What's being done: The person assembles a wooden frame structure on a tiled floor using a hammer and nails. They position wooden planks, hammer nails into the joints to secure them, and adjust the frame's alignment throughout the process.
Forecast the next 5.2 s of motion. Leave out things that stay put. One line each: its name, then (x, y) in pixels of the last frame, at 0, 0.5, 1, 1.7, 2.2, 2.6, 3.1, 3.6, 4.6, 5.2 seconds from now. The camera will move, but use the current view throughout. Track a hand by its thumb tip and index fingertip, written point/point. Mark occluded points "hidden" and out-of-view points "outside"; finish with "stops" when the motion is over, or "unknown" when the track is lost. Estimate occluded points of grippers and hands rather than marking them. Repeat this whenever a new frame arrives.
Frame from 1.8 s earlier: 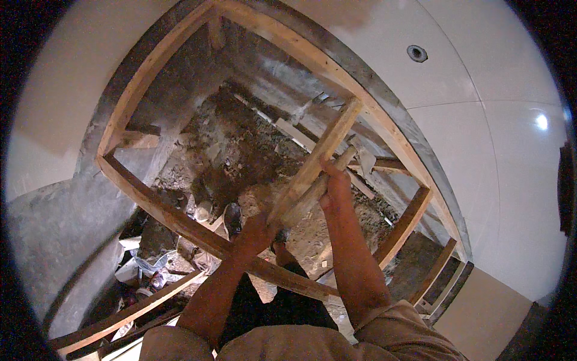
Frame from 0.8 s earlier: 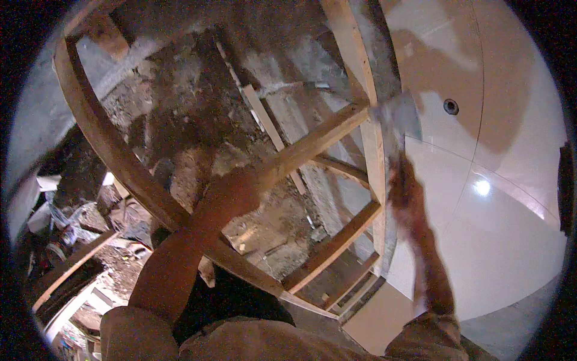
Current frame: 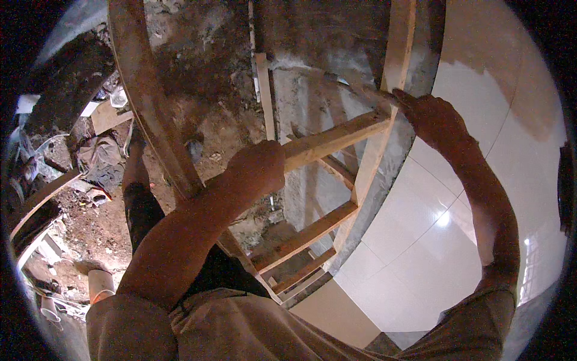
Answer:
wooden-handled hatchet: (388, 98) (395, 69) (392, 79) (403, 50) (394, 72) (402, 35) (418, 52) (422, 84) (391, 123) (318, 228)
left hand: (272, 175)/(268, 161) (272, 170)/(268, 156) (276, 172)/(270, 158) (276, 179)/(270, 164) (277, 179)/(272, 165) (276, 173)/(270, 162) (275, 176)/(270, 162) (273, 179)/(269, 163) (273, 186)/(268, 171) (284, 160)/(255, 158)
right hand: (408, 109)/(397, 90) (399, 85)/(385, 55) (402, 93)/(391, 69) (405, 76)/(397, 49) (406, 91)/(395, 68) (412, 61)/(412, 24) (414, 87)/(414, 52) (415, 118)/(416, 90) (413, 148)/(410, 131) (315, 241)/(310, 239)

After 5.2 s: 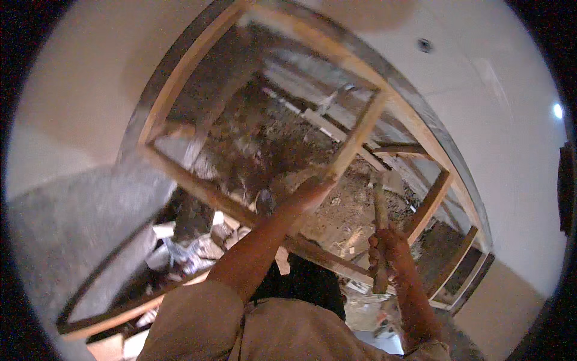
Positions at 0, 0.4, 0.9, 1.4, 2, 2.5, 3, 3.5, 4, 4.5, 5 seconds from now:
short wooden beam: (341, 162) (324, 152) (332, 148) (342, 151) (339, 152) (342, 151) (347, 125) (329, 132) (323, 142) (325, 142) (325, 134)
wooden-handled hatchet: (380, 217) (379, 226) (371, 168) (379, 132) (381, 123) (395, 131) (371, 143) (382, 161) (386, 185) (381, 190) (375, 176)
left hand: (335, 179)/(325, 189) (325, 166)/(311, 176) (357, 100)/(348, 110) (369, 118)/(368, 106) (365, 123)/(363, 105) (369, 121)/(369, 110) (377, 89)/(367, 96) (337, 106)/(339, 126) (337, 111)/(337, 129) (340, 112)/(340, 131) (334, 113)/(336, 130)
right hand: (382, 229)/(379, 229) (379, 228)/(373, 227) (362, 184)/(369, 176) (370, 146)/(379, 143) (375, 143)/(381, 141) (386, 143)/(390, 147) (371, 139)/(364, 136) (380, 159)/(373, 153) (388, 180)/(384, 172) (382, 180)/(378, 173) (374, 164)/(369, 158)

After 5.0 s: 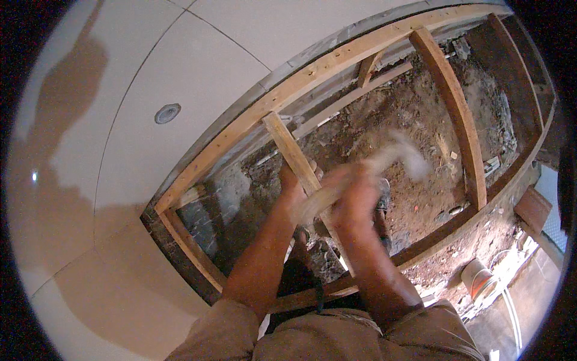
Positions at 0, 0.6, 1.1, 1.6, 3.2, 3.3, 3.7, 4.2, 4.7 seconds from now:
short wooden beam: (307, 179) (301, 168) (319, 190) (324, 178) (333, 175) (332, 173) (330, 161) (294, 137) (249, 147)
wooden-handled hatchet: (371, 168) (312, 162) (377, 184) (356, 180) (353, 168) (354, 170) (369, 169) (381, 180) (419, 230)
left hand: (290, 156)/(308, 164) (288, 148)/(310, 161) (311, 162)/(317, 169) (324, 175)/(334, 179) (349, 178)/(343, 187) (351, 180)/(345, 189) (351, 181)/(342, 185) (300, 152)/(289, 144) (252, 168)/(244, 157)
right hand: (357, 163)/(347, 164) (311, 168)/(308, 175) (376, 187)/(372, 195) (356, 211)/(363, 194) (356, 192)/(362, 195) (357, 193)/(362, 196) (369, 192)/(375, 195) (382, 202)/(385, 205) (415, 256)/(416, 250)

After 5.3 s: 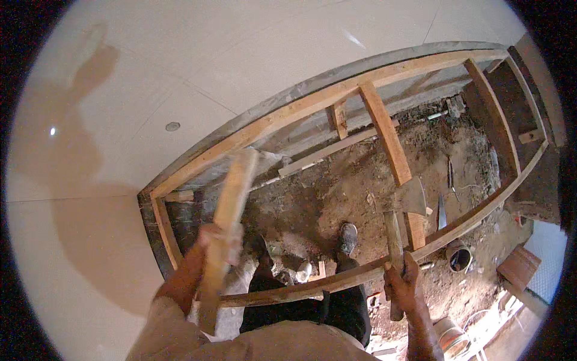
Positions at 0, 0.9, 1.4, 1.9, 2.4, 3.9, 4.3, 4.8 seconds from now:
short wooden beam: (224, 233) (316, 317) (380, 350) (456, 324) (473, 345) outside outside outside
wooden-handled hatchet: (395, 239) (493, 264) (457, 290) (475, 253) (499, 254) (542, 276) (538, 284) hidden
left hand: (245, 246)/(254, 242) (320, 338)/(317, 317) (391, 355)/(381, 343) (460, 331)/(451, 326) (475, 347)/(469, 346) outside outside outside
right hand: (388, 266)/(389, 265) (501, 265)/(498, 270) (471, 297)/(469, 300) (512, 320)/(512, 311) unknown

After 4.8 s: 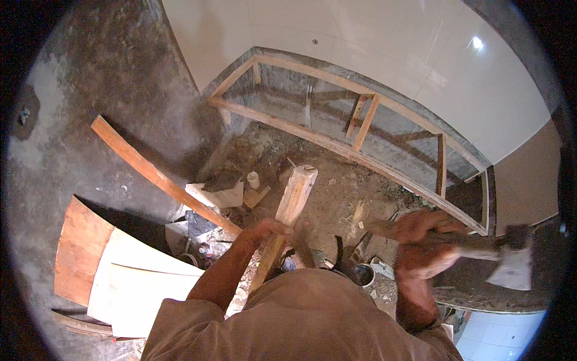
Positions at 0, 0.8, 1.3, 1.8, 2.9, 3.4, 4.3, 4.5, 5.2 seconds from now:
short wooden beam: (285, 219) (269, 225) (279, 231) (287, 252) (294, 313) (252, 288) (255, 303) (259, 297) (314, 201)
wooden-handled hatchet: (464, 245) (418, 182) (431, 205) (473, 227) (326, 254) stops
pincers with orange and black grips: (393, 216) (393, 216) (393, 216) (393, 216) (393, 216) (393, 216) (384, 238) (369, 243) (384, 194)
left hand: (286, 232)/(292, 228) (278, 237)/(269, 210) (287, 242)/(273, 227) (291, 262)/(281, 247) (300, 324)/(286, 312) (261, 298)/(249, 291) (264, 310)/(252, 302) (267, 293)/(252, 288) (318, 182)/(325, 182)
right hand: (424, 226)/(411, 220) (395, 195)/(389, 200) (388, 218)/(387, 215) (391, 230)/(389, 233) (331, 304)/(334, 304) (386, 250)/(389, 248) (385, 245)/(386, 247) (377, 256)/(373, 257) (392, 230)/(384, 211)

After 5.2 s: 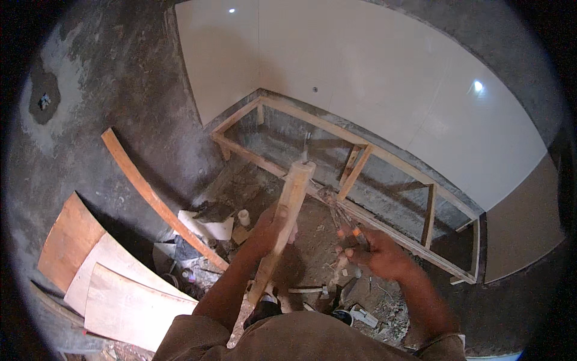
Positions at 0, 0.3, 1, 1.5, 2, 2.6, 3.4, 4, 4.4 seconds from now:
short wooden beam: (282, 226) (291, 202) (276, 208) (258, 237) (242, 230) (236, 213) (241, 191) (249, 210) (254, 225)
pincers with orange and black grips: (343, 222) (341, 227) (330, 223) (316, 234) (289, 236) (277, 224) (286, 203) (313, 221) (311, 232)
left hand: (285, 208)/(294, 211) (298, 214)/(284, 192) (286, 223)/(269, 200) (251, 253)/(256, 242) (238, 237)/(249, 235) (220, 218)/(236, 219) (246, 212)/(227, 200) (249, 227)/(232, 216) (253, 244)/(240, 231)
right hand: (345, 252)/(341, 237) (348, 260)/(341, 240) (332, 251)/(338, 230) (322, 256)/(328, 244) (284, 270)/(276, 262) (270, 254)/(270, 239) (283, 240)/(285, 224) (323, 252)/(320, 216) (324, 259)/(322, 226)

